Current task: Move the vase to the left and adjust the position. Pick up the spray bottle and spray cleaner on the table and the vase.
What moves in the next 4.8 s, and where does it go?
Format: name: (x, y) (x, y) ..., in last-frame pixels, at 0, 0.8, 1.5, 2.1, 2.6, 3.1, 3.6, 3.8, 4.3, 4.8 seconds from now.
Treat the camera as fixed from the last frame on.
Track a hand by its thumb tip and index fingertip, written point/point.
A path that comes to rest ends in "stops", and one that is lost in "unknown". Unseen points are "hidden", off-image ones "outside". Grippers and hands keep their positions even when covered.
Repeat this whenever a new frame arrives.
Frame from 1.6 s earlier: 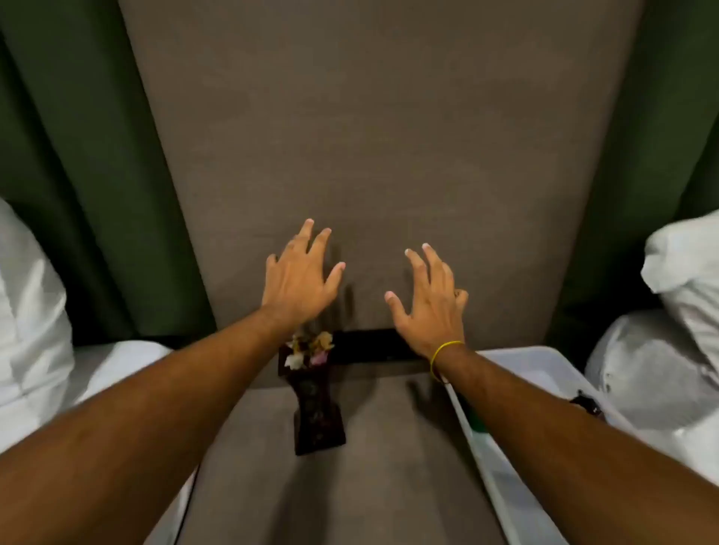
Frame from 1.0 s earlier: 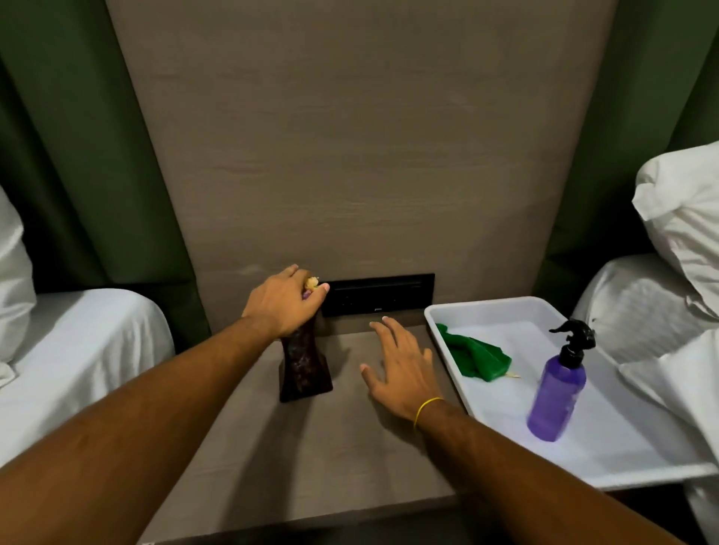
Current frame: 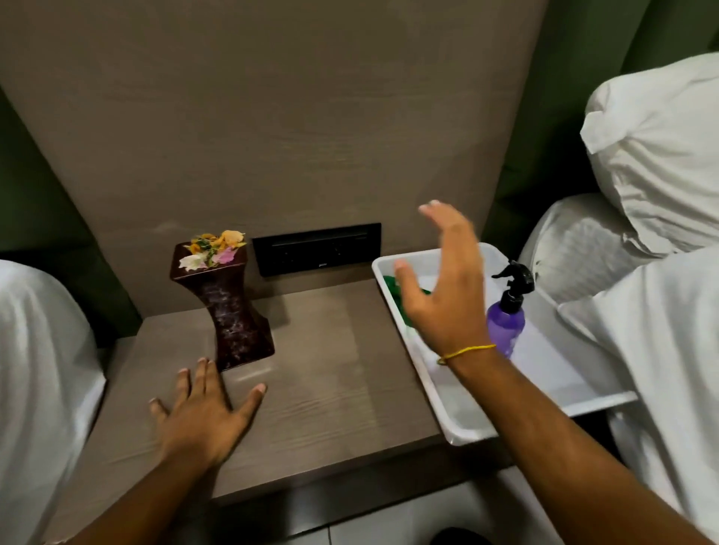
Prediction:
purple spray bottle: (506, 323) (485, 323) (358, 308) (304, 361) (298, 366) (305, 396) (293, 376) (291, 378) (384, 324) (496, 331)
right hand: (402, 258)/(426, 211) (455, 318)/(468, 285) (353, 327)/(319, 263) (272, 367)/(259, 325) (265, 373)/(256, 338) (270, 404)/(262, 363) (257, 376)/(253, 336) (258, 374)/(258, 341) (358, 318)/(369, 271) (470, 312)/(485, 299)

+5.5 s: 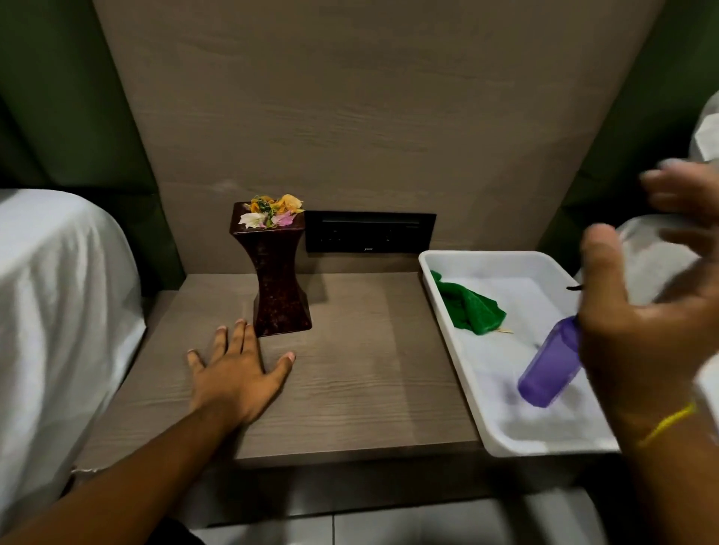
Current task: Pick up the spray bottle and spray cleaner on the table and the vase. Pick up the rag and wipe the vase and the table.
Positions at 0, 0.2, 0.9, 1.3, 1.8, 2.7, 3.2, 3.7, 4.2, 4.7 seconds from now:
green rag: (469, 307) (469, 307) (458, 276) (447, 249) (359, 174) (264, 304) (272, 350) (329, 279) (281, 235) (291, 280)
left hand: (290, 350)/(250, 318) (290, 349)/(250, 318) (291, 349)/(250, 318) (243, 224)/(206, 194) (326, 218)/(317, 204) (312, 210)/(304, 222) (314, 208)/(308, 220) (312, 209)/(312, 212) (313, 205)/(318, 202) (309, 202)/(317, 195)
right hand: (608, 233)/(661, 191) (460, 261)/(458, 225) (469, 273)/(476, 271) (462, 250)/(458, 234) (387, 208)/(403, 179) (278, 319)/(258, 307) (273, 339)/(266, 346) (355, 271)/(349, 258) (296, 240)/(312, 226) (303, 274)/(303, 281)

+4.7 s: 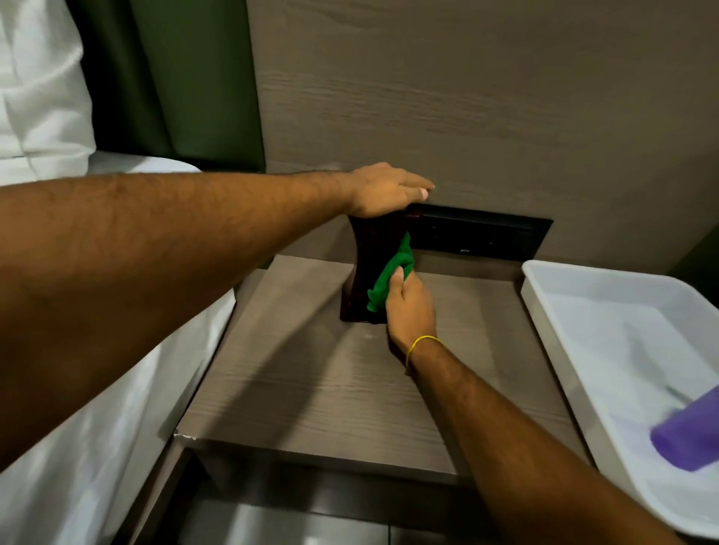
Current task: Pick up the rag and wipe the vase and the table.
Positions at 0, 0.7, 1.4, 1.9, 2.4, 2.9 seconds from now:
green rag: (391, 274) (395, 317) (356, 277) (334, 328) (403, 338) (571, 258)
left hand: (422, 193)/(426, 186) (431, 182)/(422, 191) (440, 192)/(428, 191) (439, 202)/(434, 202) stops
right hand: (399, 269)/(395, 277) (401, 291)/(382, 294) (359, 304)/(341, 264) (333, 333)/(342, 344) (402, 311)/(379, 311) (580, 246)/(594, 259)

